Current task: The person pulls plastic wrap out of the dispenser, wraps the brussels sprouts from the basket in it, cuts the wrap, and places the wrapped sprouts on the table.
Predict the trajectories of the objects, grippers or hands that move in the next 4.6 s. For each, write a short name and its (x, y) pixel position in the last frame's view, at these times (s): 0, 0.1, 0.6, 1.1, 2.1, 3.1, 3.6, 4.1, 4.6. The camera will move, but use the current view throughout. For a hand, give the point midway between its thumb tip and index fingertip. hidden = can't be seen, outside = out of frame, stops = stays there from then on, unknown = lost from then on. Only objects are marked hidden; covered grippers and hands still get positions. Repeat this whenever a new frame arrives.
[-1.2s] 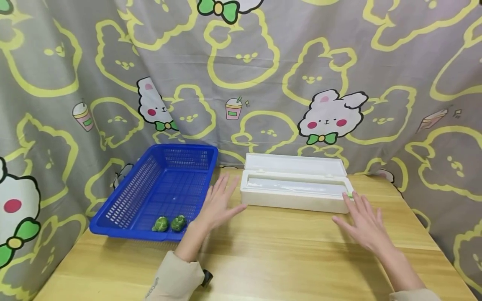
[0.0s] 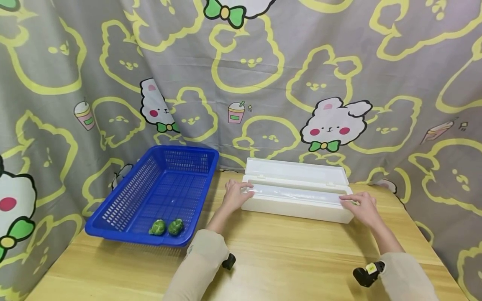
clear plastic wrap sheet: (296, 195) (296, 195) (296, 195) (297, 194) (298, 189) (300, 185) (302, 183) stops
left hand: (255, 191) (255, 191) (254, 187) (252, 184) (250, 174) (250, 165) (250, 161) (251, 158) (250, 154)
right hand: (344, 201) (343, 200) (345, 199) (347, 192) (350, 182) (357, 176) (363, 173) (366, 169) (371, 165)

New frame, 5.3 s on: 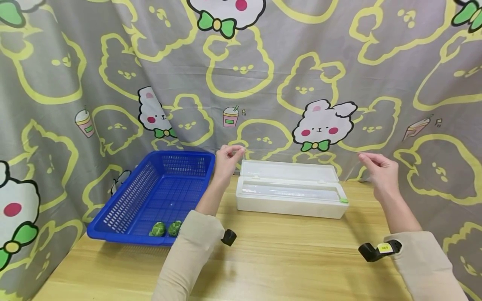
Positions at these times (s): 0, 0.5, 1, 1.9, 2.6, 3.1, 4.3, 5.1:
clear plastic wrap sheet: (297, 175) (297, 171) (297, 170) (300, 167) (303, 168) (303, 177) (299, 226) (294, 240)
left hand: (244, 149) (243, 145) (243, 142) (243, 137) (243, 136) (240, 155) (233, 243) (237, 278)
right hand: (362, 154) (367, 150) (371, 147) (380, 145) (388, 148) (394, 172) (382, 271) (361, 299)

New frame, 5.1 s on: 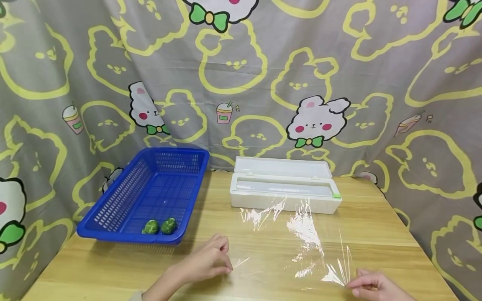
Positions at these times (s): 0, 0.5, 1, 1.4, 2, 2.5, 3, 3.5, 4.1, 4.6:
left hand: (231, 274) (233, 280) (232, 281) (228, 283) (227, 286) (233, 270) (236, 268) (237, 265) (228, 264) (219, 248)
right hand: (353, 293) (346, 296) (348, 293) (347, 295) (347, 293) (345, 277) (341, 278) stops

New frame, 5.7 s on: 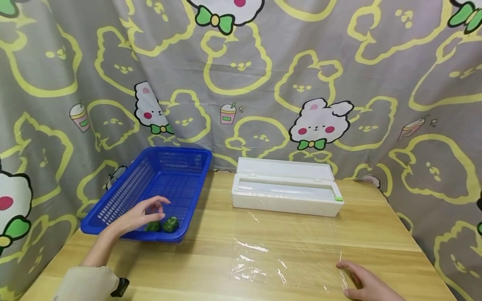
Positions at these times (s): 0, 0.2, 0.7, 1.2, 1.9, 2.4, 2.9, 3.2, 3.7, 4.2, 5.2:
light green brussels sprout: (153, 227) (153, 227) (153, 227) (155, 225) (157, 219) (166, 199) (203, 206) (219, 217) (251, 248) (274, 256) (283, 259)
left hand: (166, 212) (165, 212) (165, 218) (161, 227) (160, 224) (170, 201) (207, 210) (225, 222) (257, 255) (279, 265) (288, 268)

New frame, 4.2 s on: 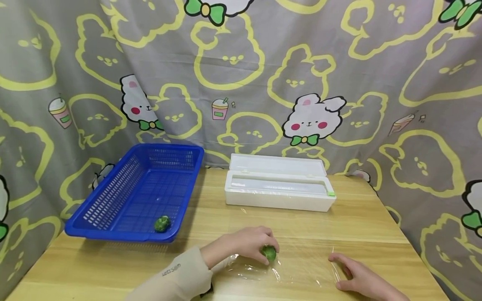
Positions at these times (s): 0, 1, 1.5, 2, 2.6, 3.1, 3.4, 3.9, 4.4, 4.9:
left hand: (274, 262) (282, 264) (281, 257) (250, 266) (227, 277) (228, 272) (231, 262) (231, 249) (232, 243) (230, 249)
right hand: (333, 274) (333, 274) (334, 275) (336, 276) (340, 285) (338, 284) (339, 277) (337, 266) (335, 264) (332, 264)

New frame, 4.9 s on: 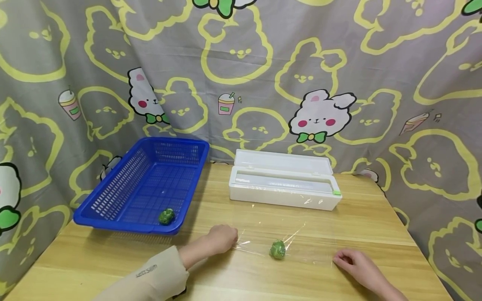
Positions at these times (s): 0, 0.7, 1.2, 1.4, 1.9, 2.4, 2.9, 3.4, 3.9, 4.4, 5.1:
clear plastic wrap sheet: (285, 228) (285, 229) (285, 229) (286, 229) (287, 228) (286, 227) (285, 224) (284, 222) (283, 219) (283, 216) (284, 215)
light green brussels sprout: (278, 250) (278, 250) (278, 250) (278, 250) (280, 251) (281, 251) (280, 252) (277, 249) (277, 244) (279, 238) (278, 236)
left hand: (232, 245) (232, 248) (250, 243) (266, 247) (277, 253) (279, 254) (275, 256) (274, 250) (274, 240) (279, 233) (278, 237)
right hand: (336, 265) (335, 264) (335, 264) (334, 265) (335, 265) (315, 249) (279, 255) (278, 249) (278, 241) (279, 234) (278, 228)

